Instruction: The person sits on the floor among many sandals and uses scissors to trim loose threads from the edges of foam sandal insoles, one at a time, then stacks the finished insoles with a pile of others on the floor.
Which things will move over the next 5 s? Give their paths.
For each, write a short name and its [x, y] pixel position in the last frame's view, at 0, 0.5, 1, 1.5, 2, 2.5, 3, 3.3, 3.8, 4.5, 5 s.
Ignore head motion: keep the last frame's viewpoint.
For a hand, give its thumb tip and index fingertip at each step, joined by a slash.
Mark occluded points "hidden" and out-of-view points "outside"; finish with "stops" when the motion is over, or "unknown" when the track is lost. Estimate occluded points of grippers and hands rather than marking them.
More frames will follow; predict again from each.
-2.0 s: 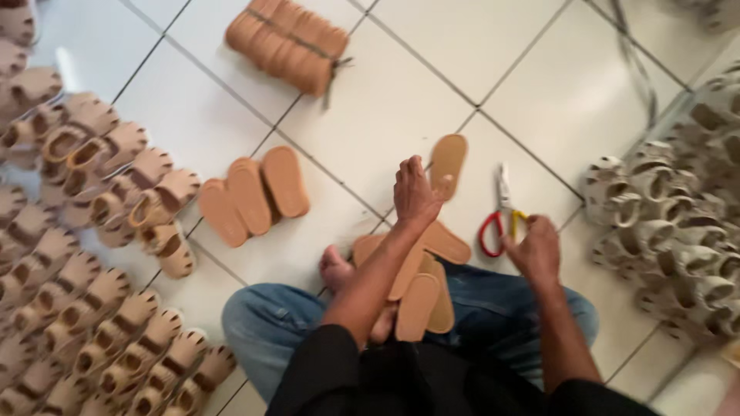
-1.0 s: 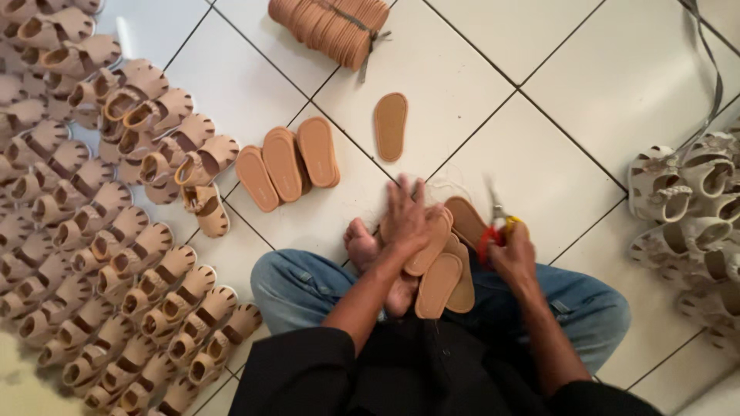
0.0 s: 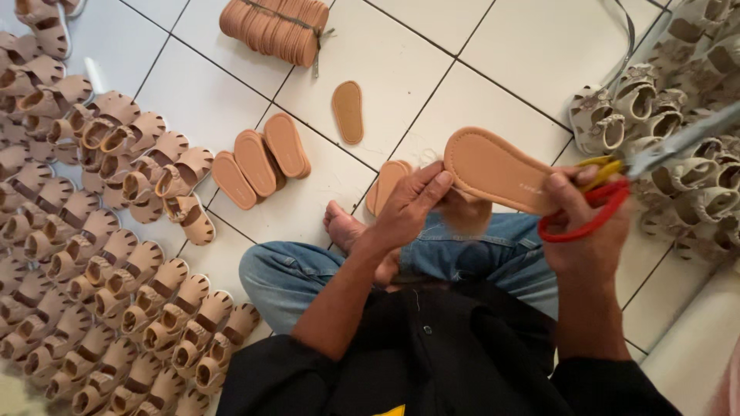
scissors with red and yellow handles: [630, 171] [723, 184] [703, 195] [589, 236] [485, 265] [480, 262] [478, 261] [482, 264] [483, 266] [561, 213] [540, 192]
tan foam insole: [504, 172] [553, 170] [538, 195] [489, 189] [467, 184] [463, 183] [468, 181] [470, 178] [466, 190] stops
bunch of thread-linked tan insoles: [434, 202] [479, 277] [474, 257] [460, 265] [403, 261] [401, 259] [410, 257] [416, 257] [402, 262] [402, 261] [448, 253]
left hand: [446, 176]/[467, 177] [459, 242]/[464, 221] [465, 197]/[486, 191] [422, 179]/[447, 178] [404, 177]/[428, 167] [401, 176]/[428, 178] [400, 178]/[427, 181] [401, 177]/[428, 180] [405, 183]/[432, 177] [411, 184]/[434, 181] [448, 219]/[451, 207]
right hand: [556, 180]/[583, 176] [622, 174]/[659, 178] [602, 190]/[637, 198] [558, 251]/[558, 235] [535, 276]/[477, 311] [541, 268]/[472, 313] [541, 272]/[469, 312] [503, 272]/[478, 305] [515, 275]/[486, 305] [547, 235]/[538, 239] [514, 213]/[501, 225]

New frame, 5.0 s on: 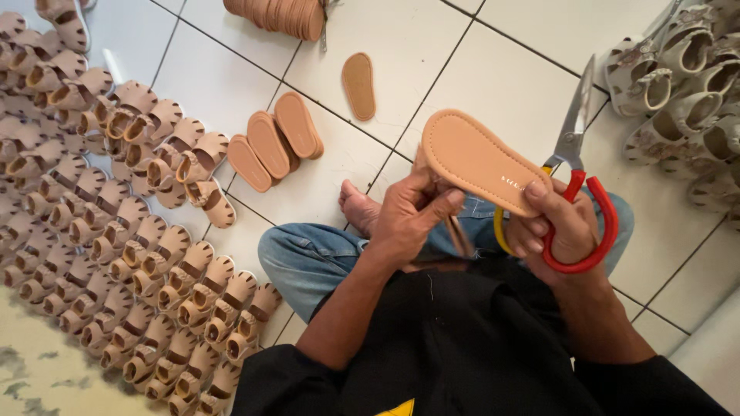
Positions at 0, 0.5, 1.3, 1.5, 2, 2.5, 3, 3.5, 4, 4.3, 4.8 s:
scissors with red and yellow handles: [564, 159] [532, 172] [549, 234] [524, 235] [510, 230] [590, 198] [558, 204] [543, 211] [486, 68] [449, 82] [457, 186]
tan foam insole: [483, 163] [475, 178] [449, 171] [450, 175] [450, 186] [460, 186] [470, 209] [468, 214] [433, 72] [411, 45] [411, 45]
bunch of thread-linked tan insoles: [453, 229] [443, 217] [411, 221] [412, 228] [414, 236] [410, 236] [415, 230] [414, 227] [388, 216] [377, 216] [388, 222]
left hand: [462, 192]/[466, 179] [437, 184]/[439, 190] [413, 154]/[417, 169] [418, 160]/[422, 174] [427, 169]/[428, 180] [421, 171]/[426, 180] [437, 191]/[439, 205] [434, 199]/[437, 207] [370, 208]/[384, 209] [355, 208]/[367, 214] [364, 181]/[382, 182]
right hand: [535, 184]/[520, 197] [530, 198]/[519, 212] [578, 250]/[533, 272] [562, 246]/[524, 277] [549, 241]/[516, 275] [568, 217]/[563, 210] [517, 206]/[531, 198] [509, 241]/[518, 224] [454, 93]/[462, 91] [432, 87]/[449, 87] [429, 222]/[439, 190]

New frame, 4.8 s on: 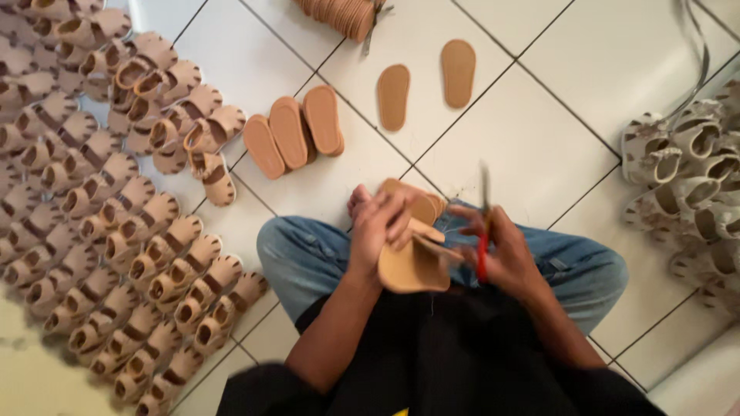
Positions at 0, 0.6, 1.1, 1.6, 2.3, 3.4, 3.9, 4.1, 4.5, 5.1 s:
scissors with red and yellow handles: [484, 220] [546, 230] [633, 234] [528, 212] [443, 194] [510, 247] [577, 249] [558, 245] [633, 229] [659, 231]
tan foam insole: hidden [491, 251] [512, 235] [548, 214] [432, 51] hidden [493, 283] [470, 280] [500, 225] [521, 214]
bunch of thread-linked tan insoles: [413, 240] [432, 265] [431, 268] [489, 283] [453, 268] [480, 255] [454, 216] [446, 218] [443, 238] [440, 222]
left hand: [397, 196]/[414, 200] [465, 230]/[461, 231] [449, 218]/[465, 230] [405, 181]/[447, 209] [329, 102]/[372, 48] [469, 315]/[490, 306] [492, 284]/[493, 267] [469, 264]/[489, 256] [456, 248]/[464, 211] [457, 205]/[481, 201]
right hand: [451, 248]/[465, 219] [499, 250]/[526, 237] [557, 248]/[578, 251] [479, 226]/[493, 201] [426, 228]/[411, 209] [497, 269]/[479, 262] [536, 280]/[547, 266] [517, 269]/[525, 255] [562, 239]/[571, 231] [588, 236]/[592, 240]

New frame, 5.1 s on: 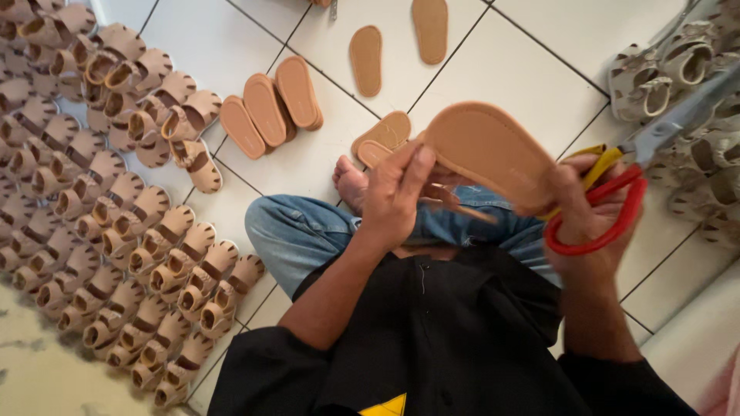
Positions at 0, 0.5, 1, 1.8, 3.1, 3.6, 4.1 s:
scissors with red and yellow handles: [632, 154] [501, 240] [500, 240] [492, 239] [524, 163] [508, 221] [480, 175]
tan foam insole: [491, 156] [468, 157] [467, 162] [465, 158] [469, 185] [455, 155] [436, 165]
bunch of thread-linked tan insoles: [410, 173] [393, 181] [394, 181] [394, 179] [395, 144] [391, 148] [384, 160]
left hand: [424, 153]/[450, 147] [411, 142]/[433, 146] [414, 145]/[436, 138] [407, 145]/[430, 148] [442, 185]/[446, 179] [438, 152]/[442, 164] [409, 164]/[413, 169]
right hand: [562, 170]/[567, 174] [568, 253]/[487, 291] [560, 246]/[490, 296] [551, 256]/[488, 295] [514, 197]/[502, 223] [534, 244]/[494, 255] [464, 194]/[475, 196]

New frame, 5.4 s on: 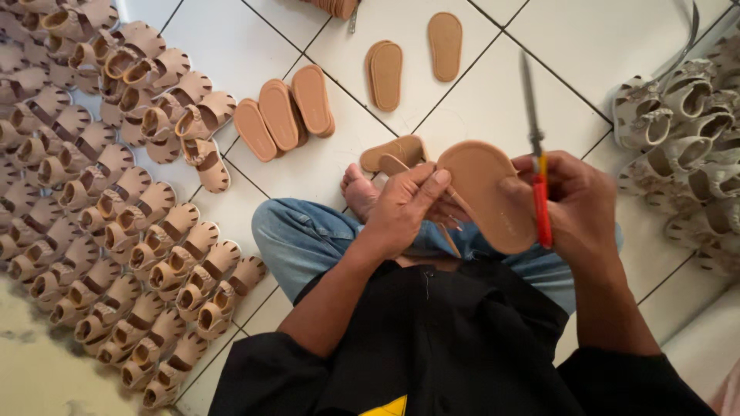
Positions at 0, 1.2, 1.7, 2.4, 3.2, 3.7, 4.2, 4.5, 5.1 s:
scissors with red and yellow handles: [538, 150] [487, 247] [482, 243] [479, 243] [481, 251] [480, 245] [476, 247] [476, 240] [530, 180]
tan foam insole: [488, 195] [464, 180] [466, 179] [465, 176] [463, 180] [465, 182] [468, 179] [468, 183] [461, 184]
bunch of thread-linked tan insoles: [414, 179] [404, 187] [402, 186] [403, 188] [398, 188] [400, 190] [402, 191] [401, 191] [401, 179]
left hand: [441, 170]/[462, 178] [414, 160]/[436, 172] [413, 160]/[434, 170] [411, 162]/[431, 169] [411, 164]/[429, 171] [413, 165]/[434, 176] [411, 162]/[430, 170] [413, 168]/[433, 174] [434, 194]/[437, 195]
right hand: [510, 180]/[521, 162] [536, 257]/[480, 300] [530, 250]/[474, 294] [528, 248]/[473, 293] [521, 259]/[475, 296] [528, 256]/[476, 293] [525, 258]/[477, 293] [522, 249]/[478, 291] [501, 206]/[491, 211]

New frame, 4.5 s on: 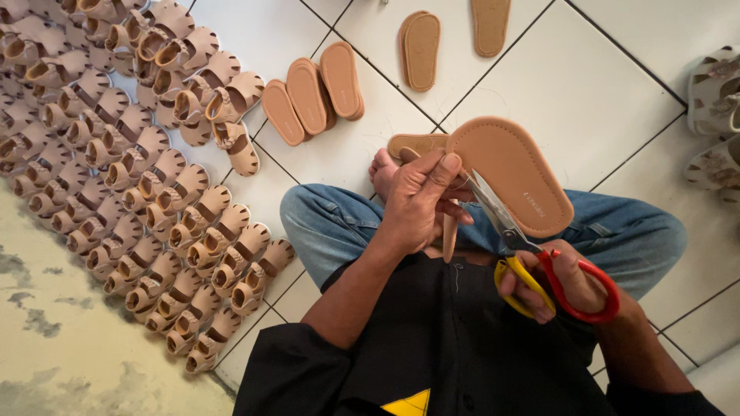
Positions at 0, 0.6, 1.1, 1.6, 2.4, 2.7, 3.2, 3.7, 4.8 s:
scissors with red and yellow handles: [516, 239] [584, 176] [556, 207] [523, 225] [475, 78] [470, 192] [587, 147] [529, 258] [523, 249]
tan foam insole: [510, 174] [502, 176] [484, 184] [477, 173] [416, 53] stops
tan foam insole: hidden hidden hidden hidden hidden hidden [512, 190] [503, 173] [507, 180]
bunch of thread-linked tan insoles: [435, 185] [435, 172] [438, 173] [434, 179] [422, 181] [430, 177] [439, 187] [434, 210] [432, 216]
left hand: [449, 161]/[472, 166] [472, 189]/[475, 190] [476, 181]/[479, 184] [471, 169]/[473, 177] [403, 170]/[408, 179] [407, 144]/[418, 150] [442, 162]/[475, 162] [444, 149]/[466, 160] [442, 156]/[467, 161]
right hand: [569, 254]/[514, 293] [547, 204]/[535, 209] [549, 224]/[523, 230] [549, 242]/[518, 259] [454, 98]/[464, 106] [456, 228]/[481, 198] [535, 184]/[557, 173] [587, 287]/[513, 296] [586, 263]/[515, 300]

